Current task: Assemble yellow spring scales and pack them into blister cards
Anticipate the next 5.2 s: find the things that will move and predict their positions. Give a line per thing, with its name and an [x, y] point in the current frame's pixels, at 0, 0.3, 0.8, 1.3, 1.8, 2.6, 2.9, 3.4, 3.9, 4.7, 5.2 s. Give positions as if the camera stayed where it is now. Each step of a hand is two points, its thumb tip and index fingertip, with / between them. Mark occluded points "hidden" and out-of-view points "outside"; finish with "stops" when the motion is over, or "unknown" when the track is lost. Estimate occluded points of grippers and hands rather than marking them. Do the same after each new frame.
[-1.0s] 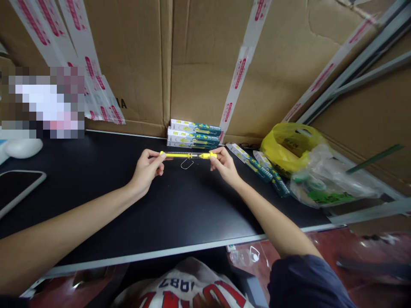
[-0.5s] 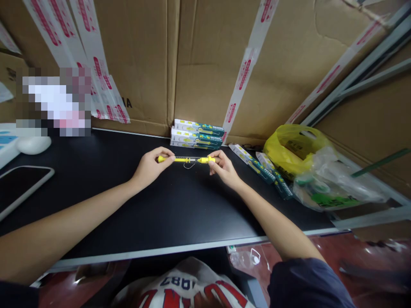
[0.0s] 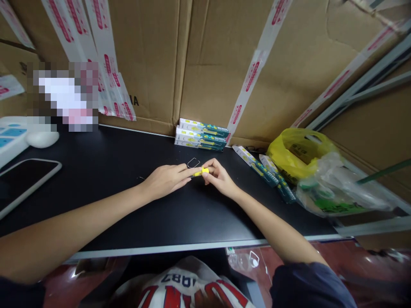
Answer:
yellow spring scale: [186, 175] [186, 175] [186, 175] [186, 176] [186, 178] [183, 173] [171, 171] [173, 173] [172, 181] [172, 183] [176, 187]
metal wire handle ring: [193, 163] [193, 163] [193, 163] [193, 163] [193, 163] [193, 163] [193, 163] [190, 166] [200, 172] [206, 178] [199, 178]
left hand: [189, 179]/[199, 169] [188, 178]/[200, 167] [186, 177]/[200, 169] [187, 178]/[200, 171] [186, 179]/[200, 173] [189, 175]/[194, 166] [184, 159]/[178, 158] [186, 165]/[183, 161] [186, 171]/[184, 168] [189, 175]/[186, 172] [196, 184]/[191, 175]
right hand: [203, 174]/[205, 170] [206, 172]/[208, 169] [205, 173]/[207, 171] [206, 172]/[207, 174] [204, 180]/[204, 172] [205, 173]/[205, 166] [199, 171]/[197, 168] [193, 171]/[194, 170] [206, 175]/[205, 175] [210, 184]/[211, 182] [197, 176]/[205, 175]

